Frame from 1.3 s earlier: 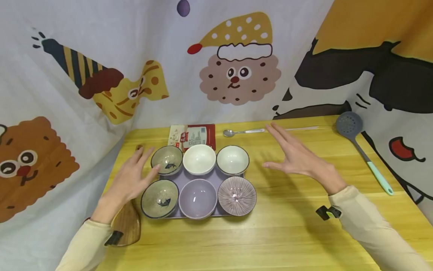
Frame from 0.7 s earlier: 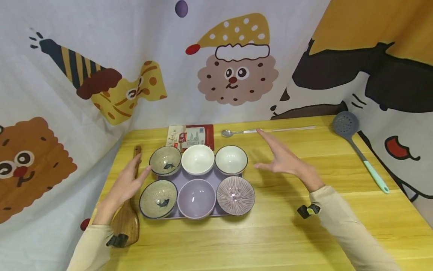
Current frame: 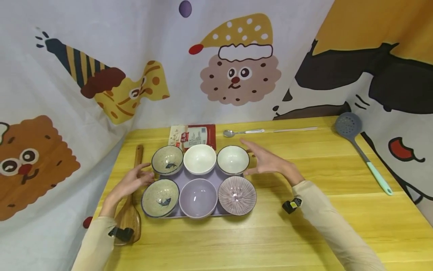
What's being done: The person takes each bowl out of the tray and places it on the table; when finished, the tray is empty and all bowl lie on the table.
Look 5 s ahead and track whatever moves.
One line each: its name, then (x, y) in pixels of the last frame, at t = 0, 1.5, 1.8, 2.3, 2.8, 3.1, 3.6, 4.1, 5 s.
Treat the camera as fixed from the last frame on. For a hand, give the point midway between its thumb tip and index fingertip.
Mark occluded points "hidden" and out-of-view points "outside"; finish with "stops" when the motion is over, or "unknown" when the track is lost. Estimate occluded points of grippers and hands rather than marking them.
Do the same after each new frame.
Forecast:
white bowl with dark rim: (233, 160) (246, 156) (256, 153) (269, 154) (288, 154) (306, 151) (332, 144) (340, 142) (339, 140)
plain white bowl: (200, 160) (200, 160) (200, 160) (200, 160) (207, 159) (210, 159) stops
beige bowl with fish design: (167, 160) (167, 160) (167, 160) (167, 160) (174, 161) (177, 162) stops
right hand: (243, 157) (252, 157) (262, 155) (274, 156) (294, 157) (313, 153) (340, 145) (347, 143) (347, 140)

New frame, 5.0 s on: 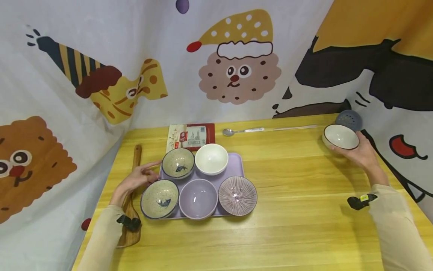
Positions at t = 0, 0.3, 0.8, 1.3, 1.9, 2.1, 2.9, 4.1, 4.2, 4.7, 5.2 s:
pink striped bowl: (238, 196) (238, 196) (238, 196) (238, 196) (238, 196) (238, 196) (237, 196) (279, 177) (283, 176) (306, 169) (330, 168)
right hand: (348, 138) (347, 132) (331, 133) (291, 154) (252, 184) (247, 191) (243, 197) (282, 179) (287, 178) (311, 172) (337, 170)

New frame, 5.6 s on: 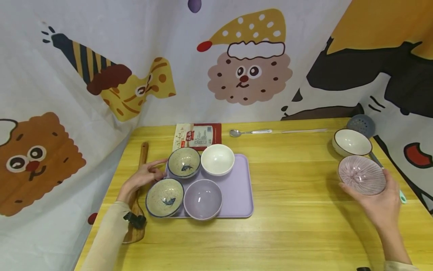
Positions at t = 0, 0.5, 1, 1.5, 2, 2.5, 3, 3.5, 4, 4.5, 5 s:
pink striped bowl: (362, 175) (374, 178) (377, 178) (379, 177) (382, 181) stops
right hand: (369, 179) (382, 182) (386, 181) (389, 177) (372, 152) (330, 133) (287, 129) (245, 136) (223, 149) (220, 159) (220, 161)

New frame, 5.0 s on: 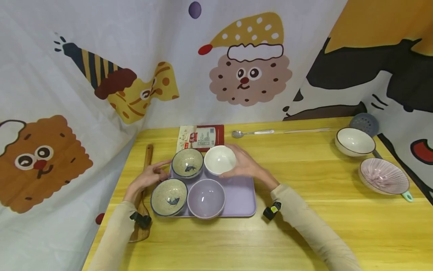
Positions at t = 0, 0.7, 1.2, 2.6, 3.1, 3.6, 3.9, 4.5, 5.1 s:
plain white bowl: (220, 160) (241, 148) (266, 138) (311, 139) (315, 139) stops
right hand: (222, 161) (244, 149) (270, 139) (316, 137) (319, 140) (319, 139) (320, 135) (297, 133) (265, 143)

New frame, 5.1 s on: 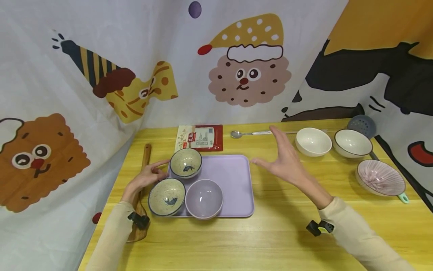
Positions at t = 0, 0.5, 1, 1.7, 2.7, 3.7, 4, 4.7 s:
plain purple bowl: (204, 199) (204, 199) (204, 199) (203, 199) (216, 186) (261, 166) (278, 165) (307, 172)
right hand: (263, 144) (233, 161) (215, 183) (207, 201) (219, 186) (265, 167) (281, 165) (313, 172)

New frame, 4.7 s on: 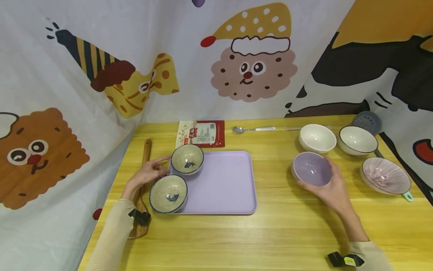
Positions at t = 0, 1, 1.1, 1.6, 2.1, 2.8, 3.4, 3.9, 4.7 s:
plain purple bowl: (312, 170) (336, 171) stops
right hand: (317, 170) (343, 172) (343, 172) (343, 171) (336, 155) (285, 136) (244, 133) (216, 138) (193, 157)

